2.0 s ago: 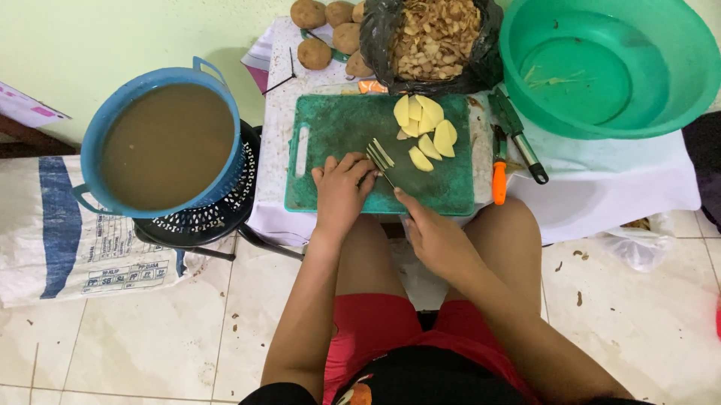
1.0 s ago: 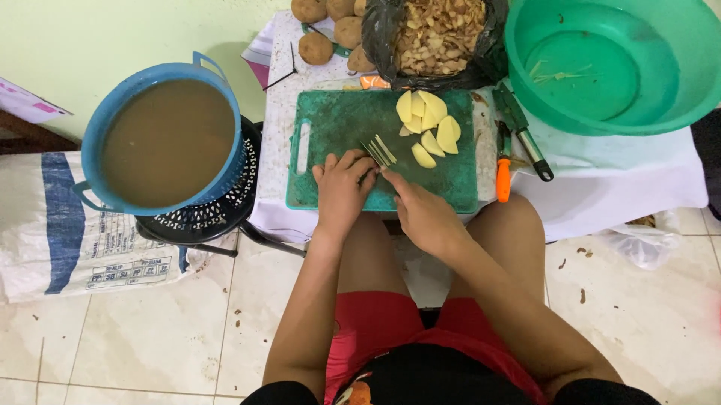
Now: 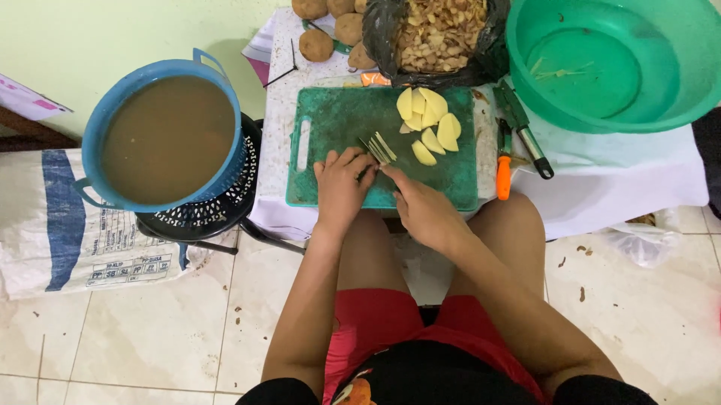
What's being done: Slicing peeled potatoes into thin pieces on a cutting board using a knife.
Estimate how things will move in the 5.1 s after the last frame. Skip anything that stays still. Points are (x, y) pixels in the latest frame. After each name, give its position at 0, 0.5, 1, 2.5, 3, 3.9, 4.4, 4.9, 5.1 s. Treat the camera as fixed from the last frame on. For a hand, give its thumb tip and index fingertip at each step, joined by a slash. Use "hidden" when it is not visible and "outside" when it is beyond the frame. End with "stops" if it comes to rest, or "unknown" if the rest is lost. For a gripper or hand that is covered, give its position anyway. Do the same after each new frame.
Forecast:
black-handled kitchen knife: (382, 166) (389, 167) (385, 167) (395, 174) (387, 171) (390, 172) (378, 163) (393, 171) (388, 171)
right hand: (401, 194)/(385, 166) (403, 192)/(393, 164) (402, 196)/(389, 168) (411, 203)/(400, 175) (401, 198)/(392, 172) (405, 200)/(396, 173) (396, 188)/(384, 163) (409, 198)/(398, 172) (405, 199)/(393, 171)

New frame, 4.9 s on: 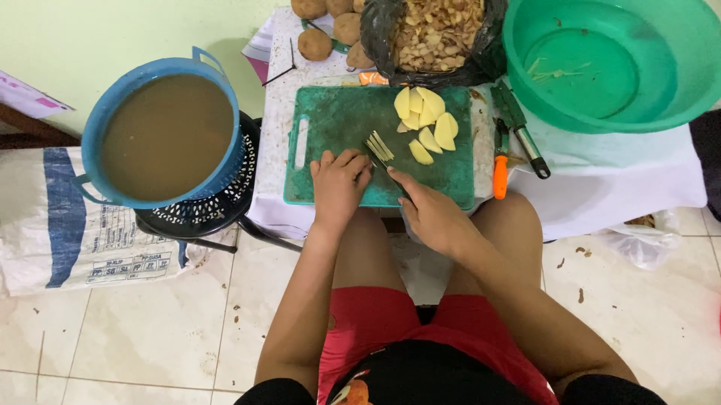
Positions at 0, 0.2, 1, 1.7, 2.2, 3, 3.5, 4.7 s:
black-handled kitchen knife: (390, 170) (385, 170) (392, 169) (446, 169) (432, 174) (492, 135) (607, 82) (461, 135)
bunch of thin potato strips: (380, 147) (377, 147) (380, 145) (381, 148) (377, 145) (440, 81) (560, 61) (548, 69)
left hand: (370, 167)/(369, 167) (369, 166)/(369, 167) (371, 161)/(371, 164) (366, 163)/(377, 146) (365, 163)/(367, 134) (365, 168)/(344, 133) (366, 170)/(343, 140) (404, 105)/(401, 98)
right hand: (405, 197)/(394, 171) (402, 198)/(390, 170) (407, 196)/(397, 171) (456, 168)/(440, 155) (439, 168)/(425, 157) (518, 132)/(499, 110) (618, 89)/(620, 79) (451, 159)/(465, 141)

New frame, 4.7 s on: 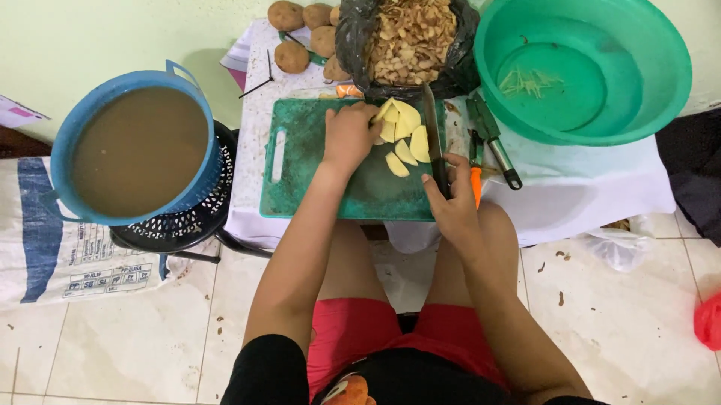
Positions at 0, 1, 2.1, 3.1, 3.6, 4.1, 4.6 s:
black-handled kitchen knife: (436, 152) (378, 193) (376, 194) (379, 196) (375, 195) (367, 185) (374, 192)
small stack of potato slices: (382, 111) (359, 179) stops
left hand: (382, 123)/(379, 115) (362, 194)/(355, 174) (363, 196)/(360, 182) stops
right hand: (427, 175)/(440, 157) (391, 218)/(384, 190) (389, 225)/(381, 195) (393, 227)/(383, 193) (390, 227)/(380, 196) (384, 214)/(373, 189) (391, 226)/(381, 195)

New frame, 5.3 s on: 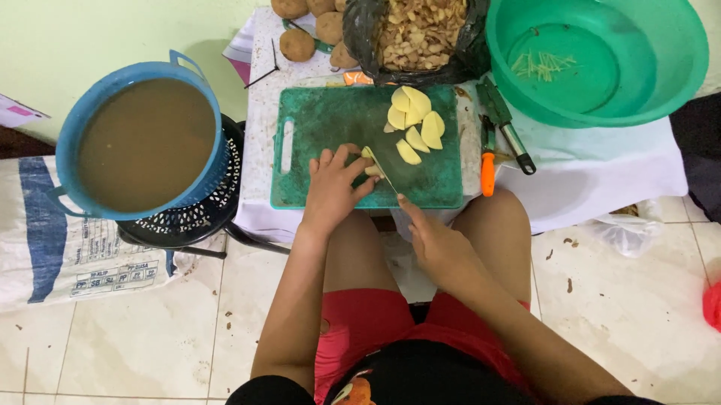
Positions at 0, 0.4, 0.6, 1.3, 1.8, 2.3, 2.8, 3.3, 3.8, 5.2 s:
black-handled kitchen knife: (399, 196) (389, 179) (389, 178) (394, 183) (387, 178) (400, 196) (389, 179) (389, 182) (390, 181) (383, 176)
right hand: (417, 229)/(402, 198) (407, 211)/(395, 181) (405, 209)/(394, 179) (410, 215)/(397, 183) (404, 208)/(391, 179) (419, 229)/(407, 200) (404, 211)/(394, 183) stops

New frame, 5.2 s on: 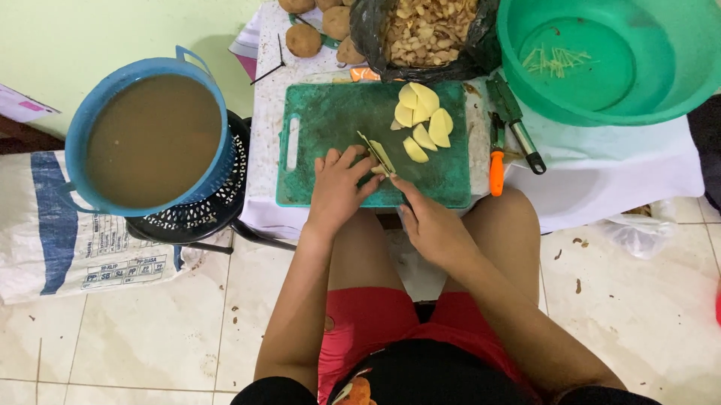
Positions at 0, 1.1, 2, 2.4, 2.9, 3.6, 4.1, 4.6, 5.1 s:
black-handled kitchen knife: (390, 174) (387, 173) (393, 177) (383, 166) (391, 177) (381, 166) (394, 176) (389, 175) (403, 188)
right hand: (408, 208)/(399, 178) (405, 203)/(395, 176) (411, 209)/(401, 180) (400, 194)/(391, 170) (408, 209)/(398, 180) (401, 196)/(388, 169) (413, 209)/(399, 179) (408, 208)/(398, 181) (419, 223)/(408, 195)

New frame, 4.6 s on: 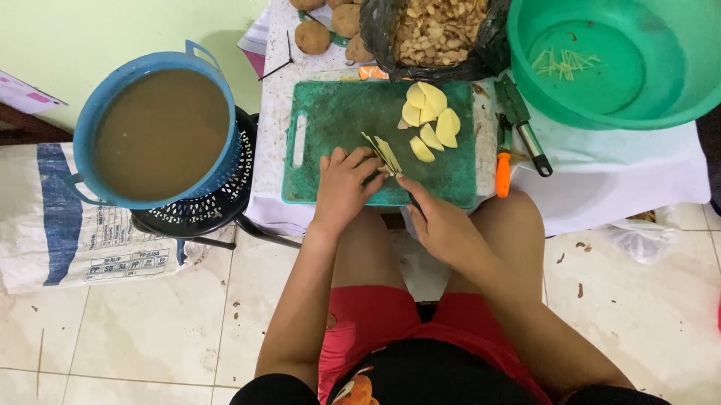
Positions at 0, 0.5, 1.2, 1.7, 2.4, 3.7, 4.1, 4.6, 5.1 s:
black-handled kitchen knife: (395, 174) (409, 188) (388, 167) (400, 176) (389, 168) (388, 170) (404, 181) (393, 174) (409, 187)
right hand: (414, 208)/(404, 181) (425, 224)/(414, 195) (408, 198)/(396, 171) (418, 213)/(407, 181) (409, 203)/(399, 173) (410, 201)/(397, 171) (420, 215)/(408, 186) (415, 209)/(403, 181) (428, 223)/(416, 193)

